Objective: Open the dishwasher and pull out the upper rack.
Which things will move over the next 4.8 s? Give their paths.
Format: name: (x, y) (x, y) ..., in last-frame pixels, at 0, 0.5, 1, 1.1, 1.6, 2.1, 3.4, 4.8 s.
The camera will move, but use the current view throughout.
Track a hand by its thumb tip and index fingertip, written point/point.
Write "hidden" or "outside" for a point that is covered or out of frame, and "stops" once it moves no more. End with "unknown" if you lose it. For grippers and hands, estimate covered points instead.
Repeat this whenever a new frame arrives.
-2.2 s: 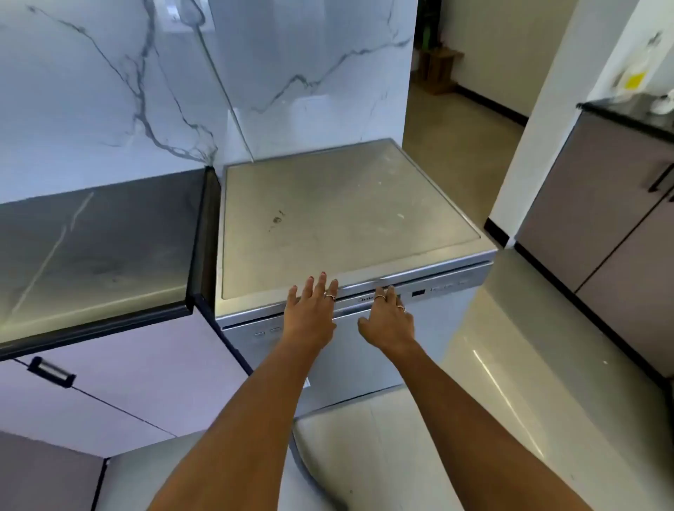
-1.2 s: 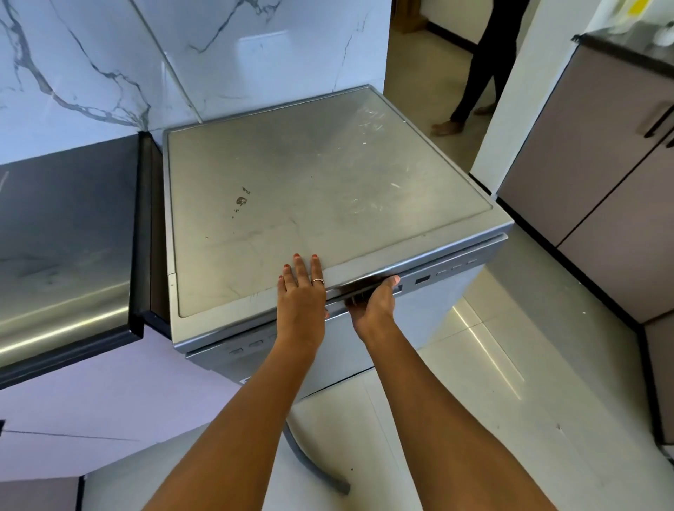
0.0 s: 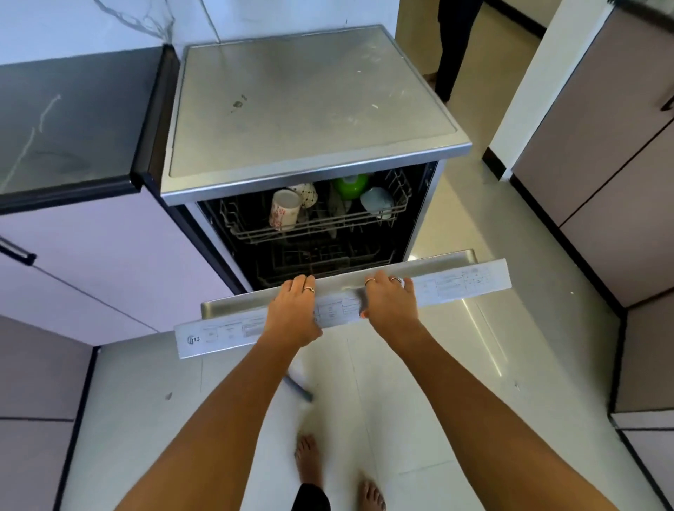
steel dishwasher door: (342, 300) (352, 337) (353, 369) (354, 372) (352, 374) (348, 381) (344, 376) (344, 376)
left hand: (322, 328)/(309, 274) (343, 399)/(329, 350) (355, 459)/(338, 409) (360, 472)/(341, 420) outside/(348, 463) outside/(349, 471) (350, 437)/(342, 407) (318, 281)/(312, 244)
right hand: (364, 304)/(369, 278) (375, 385)/(380, 335) (381, 451)/(389, 405) (381, 455)/(389, 412) (380, 492)/(389, 451) (377, 498)/(386, 459) (359, 427)/(363, 399) (335, 290)/(338, 258)

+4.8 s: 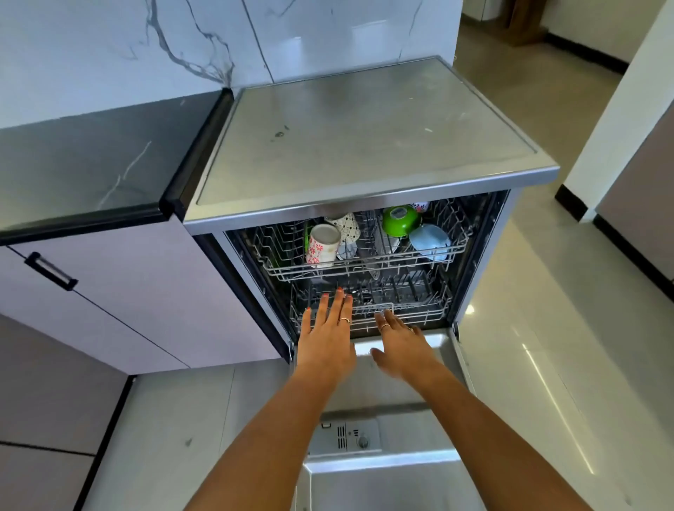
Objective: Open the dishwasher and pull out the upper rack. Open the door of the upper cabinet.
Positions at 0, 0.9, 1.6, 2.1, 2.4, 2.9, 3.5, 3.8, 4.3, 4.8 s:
upper wire dishwasher rack: (363, 240) (363, 240) (355, 259) (358, 275) (361, 284) (363, 286) (353, 291) stops
left hand: (350, 334)/(346, 288) (311, 286)/(310, 253) (308, 287)/(315, 284) (317, 342)/(327, 340) (319, 368)/(326, 369) (323, 367)/(320, 368) (308, 288)/(314, 248) (214, 201)/(217, 150) outside outside
right hand: (372, 347)/(378, 307) (332, 263)/(334, 272) (342, 275)/(359, 285) (350, 333)/(368, 338) (352, 354)/(371, 360) (354, 358)/(377, 365) (351, 269)/(409, 266) (268, 161)/(333, 127) outside outside

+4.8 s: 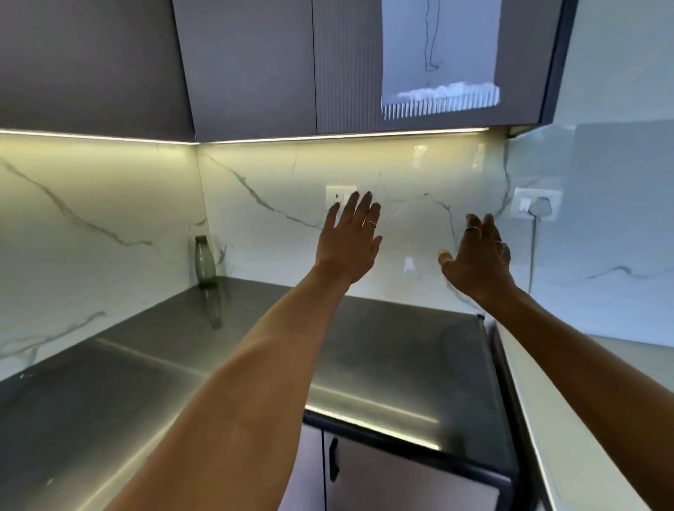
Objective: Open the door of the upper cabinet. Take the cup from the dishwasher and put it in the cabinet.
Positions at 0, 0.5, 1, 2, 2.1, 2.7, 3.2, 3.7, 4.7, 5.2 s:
grey cabinet door with paper drawing: (432, 63) (432, 63) (421, 31) (403, 15) (401, 9) outside outside outside hidden hidden
left hand: (377, 231)/(373, 196) (339, 159)/(323, 138) (331, 121)/(333, 126) (305, 117)/(316, 123) (301, 115)/(313, 121) (391, 78)/(418, 82) outside outside outside outside
right hand: (444, 250)/(474, 211) (372, 169)/(382, 126) (353, 139)/(352, 99) (329, 125)/(345, 91) (323, 118)/(342, 86) (395, 28)/outside outside outside outside outside

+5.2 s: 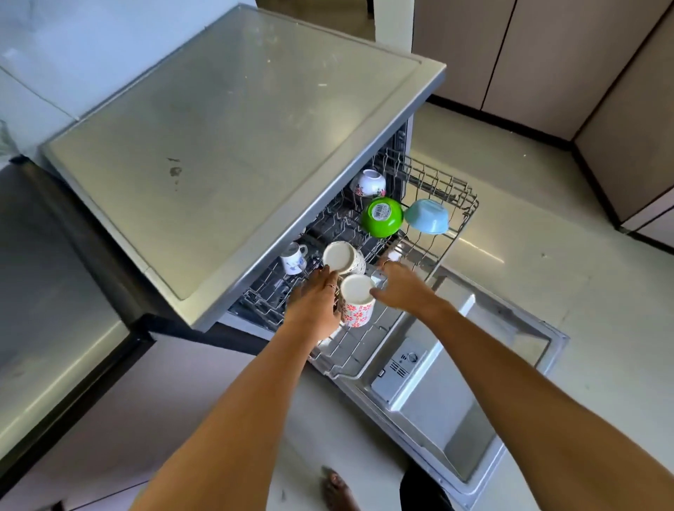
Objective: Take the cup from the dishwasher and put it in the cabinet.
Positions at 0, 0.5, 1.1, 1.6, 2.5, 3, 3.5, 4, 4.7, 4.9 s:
mug with red flowers: (356, 300) (354, 296) (357, 294) (403, 275) outside hidden hidden hidden hidden hidden
white mug with black pattern: (343, 260) (348, 255) (345, 254) (357, 266) outside hidden hidden hidden hidden hidden
left hand: (336, 307)/(333, 263) (319, 276)/(351, 239) (331, 270)/(351, 238) (356, 295)/(361, 240) outside unknown
right hand: (371, 291)/(380, 272) (344, 308)/(368, 271) (345, 308)/(368, 271) (382, 291)/(416, 252) outside/(1, 375) unknown

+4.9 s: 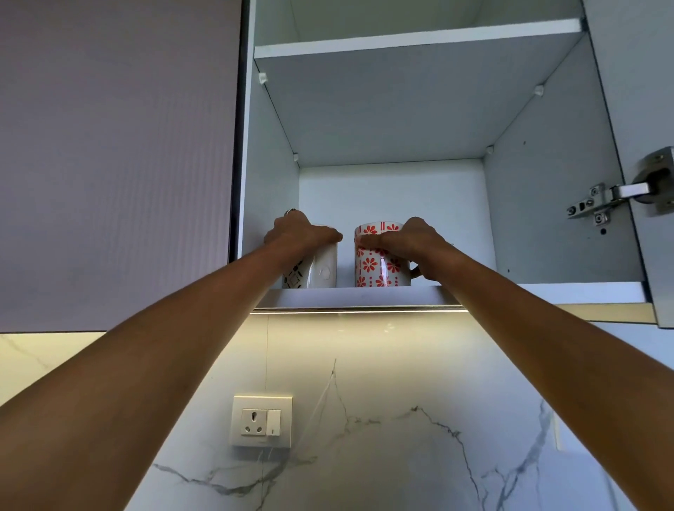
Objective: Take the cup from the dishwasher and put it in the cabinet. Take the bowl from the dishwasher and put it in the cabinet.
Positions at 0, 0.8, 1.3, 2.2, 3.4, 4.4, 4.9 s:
mug with red flowers: (382, 256) (365, 257) stops
white mug with black pattern: (312, 263) (312, 259) (285, 258) stops
left hand: (342, 230)/(301, 224) (321, 251)/(294, 231) (373, 271)/(350, 225) unknown
right hand: (354, 236)/(381, 239) (374, 270)/(374, 259) (445, 255)/(454, 236) unknown

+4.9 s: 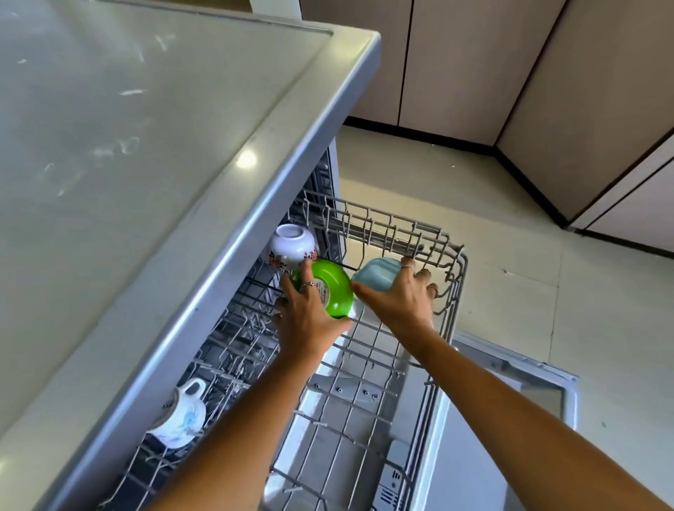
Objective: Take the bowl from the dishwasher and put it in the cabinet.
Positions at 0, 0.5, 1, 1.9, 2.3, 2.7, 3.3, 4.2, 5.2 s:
green bowl: (325, 289) (333, 304) outside hidden hidden hidden hidden hidden hidden
light blue bowl: (379, 278) (386, 286) outside hidden hidden hidden hidden hidden hidden
left hand: (351, 320)/(304, 256) (368, 345)/(308, 272) outside unknown
right hand: (350, 286)/(402, 263) (359, 293)/(407, 265) outside/(589, 385) unknown

